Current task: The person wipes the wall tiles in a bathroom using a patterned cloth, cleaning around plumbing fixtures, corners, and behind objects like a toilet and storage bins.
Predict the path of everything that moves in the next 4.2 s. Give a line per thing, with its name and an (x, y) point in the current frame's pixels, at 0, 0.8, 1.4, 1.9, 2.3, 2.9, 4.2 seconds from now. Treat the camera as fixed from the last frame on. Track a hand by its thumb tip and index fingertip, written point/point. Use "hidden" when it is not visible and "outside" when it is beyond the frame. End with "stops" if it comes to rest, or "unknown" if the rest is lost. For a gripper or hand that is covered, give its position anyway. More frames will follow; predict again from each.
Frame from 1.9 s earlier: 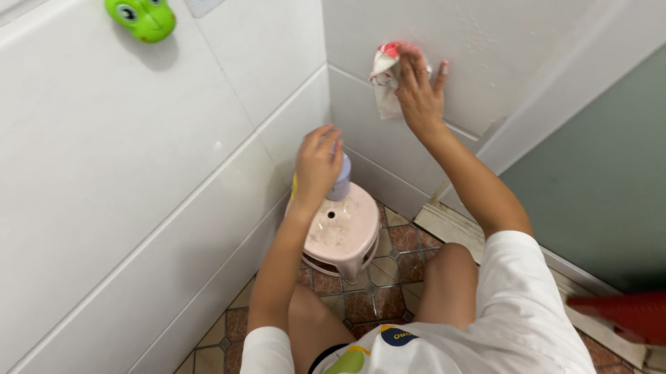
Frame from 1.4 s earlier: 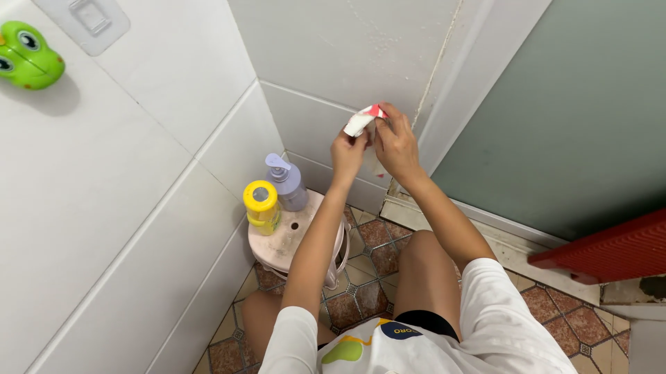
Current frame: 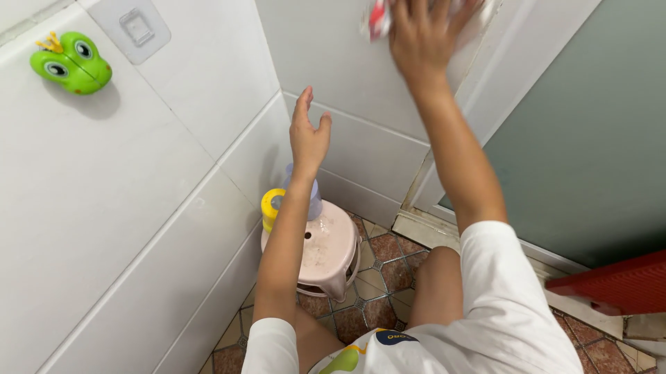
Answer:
red and white patterned cloth: hidden outside (362, 95) (364, 130) (334, 174) (305, 258) (320, 262)
left hand: (325, 115)/(309, 88) (261, 103)/(232, 72) (272, 146)/(247, 119) (252, 189)/(240, 176) (269, 239)/(250, 224) (283, 252)/(255, 237) (294, 228)/(268, 214)

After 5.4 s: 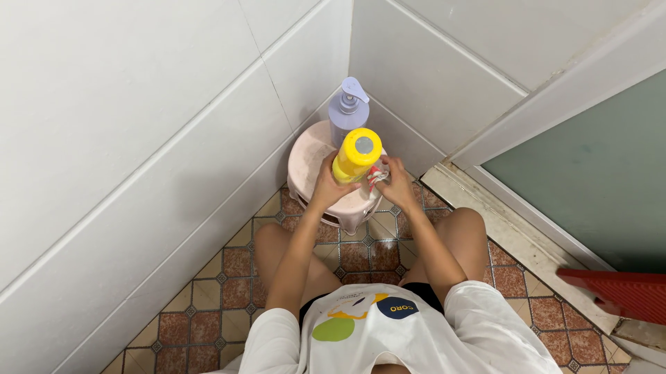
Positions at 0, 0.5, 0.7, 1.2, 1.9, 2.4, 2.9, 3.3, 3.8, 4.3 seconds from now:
red and white patterned cloth: (378, 177) (381, 182) (384, 181) (428, 201) hidden hidden (538, 326) (448, 263) (494, 206) (441, 247)
pink plastic stool: (329, 175) (334, 176) (337, 175) (372, 192) (437, 232) (465, 252) (456, 249) stops
yellow bottle: (356, 155) (551, 280) stops
lavender pump bottle: (349, 112) (349, 112) (349, 112) (349, 112) (349, 112) (349, 112) (566, 223) (566, 211) (509, 167) (530, 201)
left hand: (358, 184)/(336, 151) (306, 152)/(287, 141) (305, 147)/(293, 142) (343, 171)/(336, 161) (410, 215)/(403, 194) (443, 236)/(438, 207) (523, 242)/(541, 192) (532, 232)/(543, 182) (492, 197)/(498, 144) (507, 230)/(522, 179)
right hand: (378, 181)/(382, 160) (373, 188)/(391, 172) (373, 188)/(389, 173) (415, 204)/(426, 191) (493, 247)/(498, 239) (535, 275)/(540, 270) (549, 334)/(552, 323) (443, 273)/(459, 264) (479, 210)/(507, 206) (441, 260)/(444, 245)

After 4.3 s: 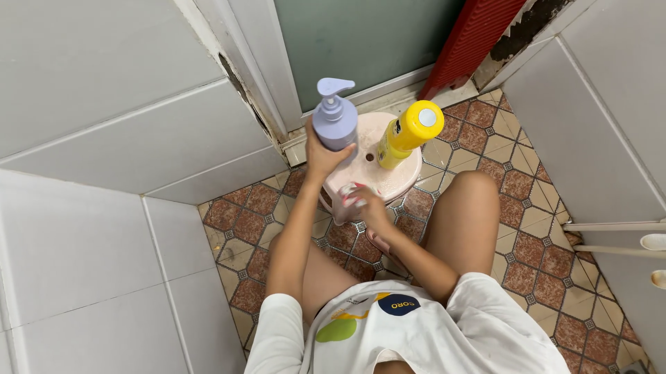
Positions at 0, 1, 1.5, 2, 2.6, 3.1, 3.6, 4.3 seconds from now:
red and white patterned cloth: (350, 196) (158, 56) outside (156, 111) (197, 152) (179, 184) (248, 76) (178, 179)
lavender pump bottle: (335, 121) (375, 123) stops
left hand: (354, 146)/(317, 112) (96, 194)/outside (81, 228)/outside (139, 260)/(78, 272) (168, 251)/(128, 255) (190, 257)/(157, 262) (196, 235)/(164, 235) (220, 241)/(197, 246)
right hand: (361, 203)/(350, 193) (164, 82)/(120, 65) outside (173, 125)/(149, 116) (206, 163)/(185, 158) (197, 192)/(181, 187) (239, 105)/(240, 88) (193, 189)/(175, 185)

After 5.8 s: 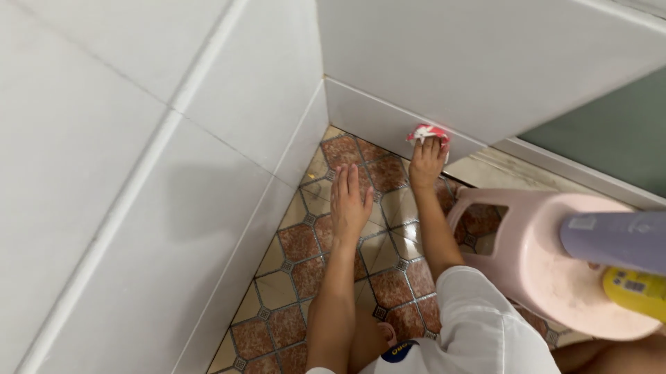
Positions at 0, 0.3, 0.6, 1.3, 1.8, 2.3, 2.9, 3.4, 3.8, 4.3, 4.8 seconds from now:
red and white patterned cloth: (429, 136) (434, 161) (436, 156) (311, 90) (323, 120) (296, 151) (244, 94) (273, 52) (272, 88) outside outside
left hand: (369, 190)/(352, 168) (376, 193)/(360, 170) (371, 193)/(355, 172) (269, 218)/(241, 215) (279, 223)/(259, 211) (287, 217)/(271, 203) (229, 230)/(209, 220) (233, 216)/(210, 202) (225, 233)/(192, 212) unknown
right hand: (410, 155)/(416, 138) (416, 154)/(427, 148) (431, 149)/(435, 143) (303, 101)/(301, 94) (316, 120)/(315, 117) (287, 166)/(289, 150) (229, 130)/(232, 89) (254, 87)/(267, 47) (247, 93)/(264, 60) (67, 60)/outside outside

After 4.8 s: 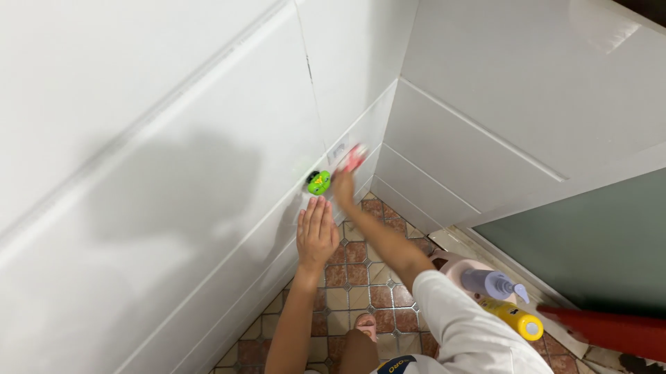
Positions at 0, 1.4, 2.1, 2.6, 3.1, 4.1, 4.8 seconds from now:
red and white patterned cloth: (353, 159) (208, 115) (160, 227) (194, 275) (141, 288) (342, 163) (326, 194)
left hand: (329, 221)/(327, 203) (175, 313)/(139, 306) (155, 343)/(120, 355) (183, 356)/(155, 373) outside (232, 319)/(209, 326) (220, 303)/(209, 296)
right hand: (341, 162)/(339, 156) (193, 163)/(183, 137) (160, 251)/(132, 242) (197, 292)/(183, 295) (115, 337)/(115, 327) (308, 172)/(318, 159) (308, 203)/(313, 189)

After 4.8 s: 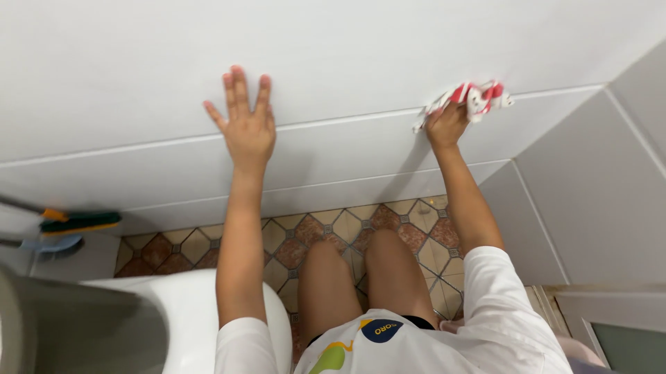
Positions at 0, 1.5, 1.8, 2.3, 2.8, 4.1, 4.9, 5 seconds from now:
red and white patterned cloth: (470, 101) (435, 134) (309, 154) (262, 188) (379, 171) (346, 199) (437, 179) (442, 173)
left hand: (266, 102)/(264, 72) (221, 190)/(199, 174) (204, 206)/(180, 193) (217, 208)/(196, 194) (262, 187)/(247, 170) (252, 201)/(242, 192) (269, 196)/(262, 187) (266, 197)/(256, 186)
right hand: (435, 100)/(460, 81) (406, 137)/(429, 127) (293, 172)/(296, 153) (271, 198)/(264, 194) (384, 179)/(376, 175) (339, 186)/(335, 182) (429, 169)/(427, 164) (432, 164)/(436, 158)

